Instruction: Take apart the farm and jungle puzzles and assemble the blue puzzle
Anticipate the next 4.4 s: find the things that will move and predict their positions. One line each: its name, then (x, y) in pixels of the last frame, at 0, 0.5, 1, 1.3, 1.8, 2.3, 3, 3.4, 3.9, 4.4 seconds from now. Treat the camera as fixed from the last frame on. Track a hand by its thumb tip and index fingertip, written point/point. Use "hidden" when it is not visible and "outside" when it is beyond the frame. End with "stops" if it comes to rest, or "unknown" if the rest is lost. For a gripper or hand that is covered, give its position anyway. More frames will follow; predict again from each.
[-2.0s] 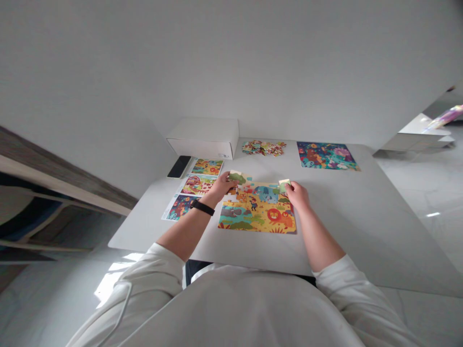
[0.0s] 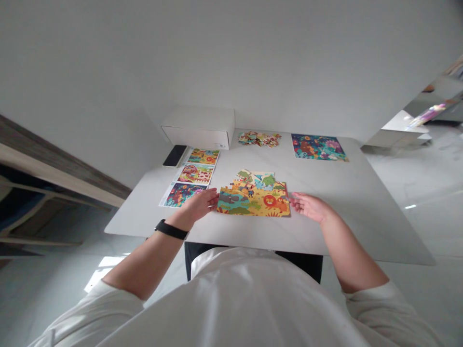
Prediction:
left hand: (216, 192)/(215, 191) (224, 197)/(221, 190) (234, 190)/(231, 178) (235, 213)/(235, 197) (236, 217)/(238, 199) (236, 200)/(230, 189) (248, 204)/(245, 197) (238, 198)/(236, 195) (224, 191)/(220, 193) (247, 180)/(244, 172)
right hand: (294, 196)/(292, 195) (280, 198)/(282, 203) (277, 193)/(278, 192) (283, 218)/(280, 206) (282, 220)/(277, 208) (280, 219)/(275, 205) (277, 211)/(278, 196) (275, 210)/(275, 199) (274, 193)/(274, 186) (275, 200)/(273, 197)

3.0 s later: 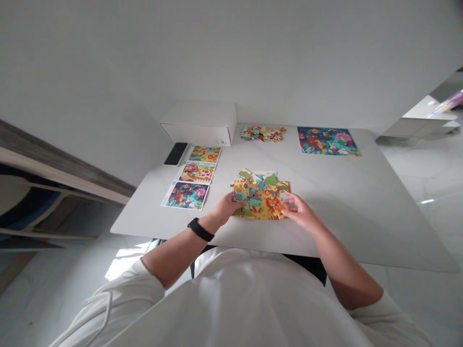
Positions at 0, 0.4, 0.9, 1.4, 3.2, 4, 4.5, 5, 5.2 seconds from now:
left hand: (250, 204)/(247, 196) (240, 197)/(238, 194) (225, 191)/(221, 192) (249, 179)/(246, 171) (252, 224)/(260, 204) (250, 221)/(255, 203) (247, 206)/(260, 197) (238, 195)/(250, 187) (242, 180)/(245, 170)
right hand: (281, 211)/(282, 194) (279, 210)/(279, 198) (278, 192)/(278, 184) (279, 200)/(277, 197) (265, 203)/(270, 192) unknown

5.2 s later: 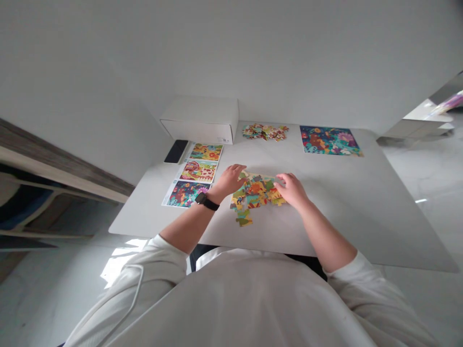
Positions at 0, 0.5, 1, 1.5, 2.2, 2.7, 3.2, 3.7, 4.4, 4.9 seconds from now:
left hand: (245, 179)/(248, 169) (248, 189)/(250, 177) (249, 182)/(249, 178) (252, 167)/(252, 156) (249, 168)/(247, 172) (251, 163)/(248, 166) (257, 181)/(256, 178) (254, 182)/(253, 183) (238, 182)/(238, 182) (253, 188)/(256, 182)
right hand: (272, 185)/(274, 178) (263, 193)/(261, 180) (264, 188)/(262, 181) (264, 178)/(265, 172) (265, 178)/(267, 179) (270, 171)/(271, 175) (272, 175)/(271, 176) (273, 184)/(272, 179) (272, 198)/(269, 187) (276, 205)/(273, 195)

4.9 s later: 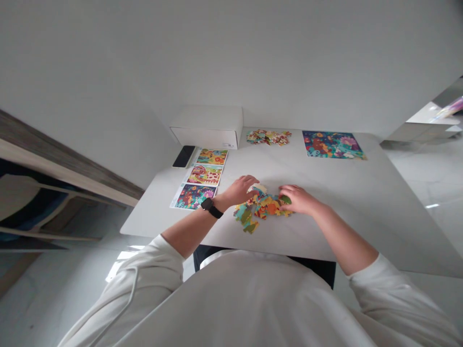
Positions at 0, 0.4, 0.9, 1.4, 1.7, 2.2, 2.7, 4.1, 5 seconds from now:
yellow jungle jigsaw puzzle: (261, 205) (266, 206) (264, 205) (271, 202) (271, 201) (271, 199) (265, 201) (271, 198) (268, 197)
left hand: (257, 190)/(260, 184) (266, 209)/(274, 192) (263, 210)/(271, 196) (262, 211)/(271, 195) (264, 209)/(269, 204) (266, 194)/(270, 188) (247, 192)/(247, 182) (261, 208)/(264, 192) (262, 216)/(262, 195)
right hand: (280, 208)/(277, 198) (275, 209)/(272, 197) (276, 204)/(272, 199) (285, 187)/(283, 183) (287, 185)/(285, 180) (290, 175)/(292, 171) (283, 185)/(279, 181) (300, 211)/(300, 198) (291, 199)/(291, 192)

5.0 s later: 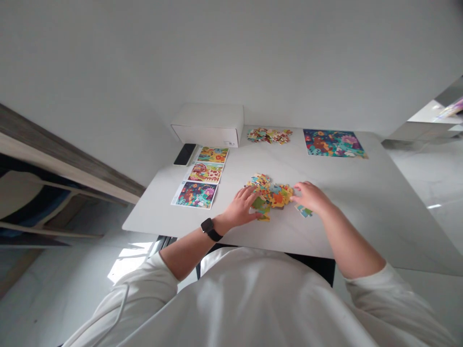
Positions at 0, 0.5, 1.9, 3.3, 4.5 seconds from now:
left hand: (262, 214)/(262, 193) (261, 217)/(265, 201) (259, 212)/(260, 193) (237, 188)/(237, 179) (262, 211)/(267, 188)
right hand: (291, 198)/(291, 190) (307, 214)/(307, 207) (265, 194)/(262, 182) (266, 186)/(269, 184) (278, 215)/(277, 190)

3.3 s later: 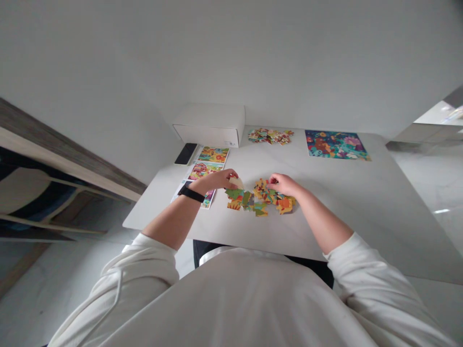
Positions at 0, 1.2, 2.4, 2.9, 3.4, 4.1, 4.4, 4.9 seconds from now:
yellow jungle jigsaw puzzle: (260, 198) (270, 200) (256, 163) (253, 154) (252, 153) (259, 157) stops
left hand: (236, 189)/(236, 179) (261, 212)/(267, 189) (252, 171)/(254, 155) (248, 160)/(251, 148) (248, 160)/(249, 147) (260, 150)/(255, 144) stops
right hand: (266, 187)/(269, 185) (277, 217)/(277, 191) (260, 171)/(258, 155) (256, 162)/(254, 147) (256, 161)/(255, 147) (262, 164)/(264, 151) (261, 165)/(261, 152) (264, 164)/(262, 156)

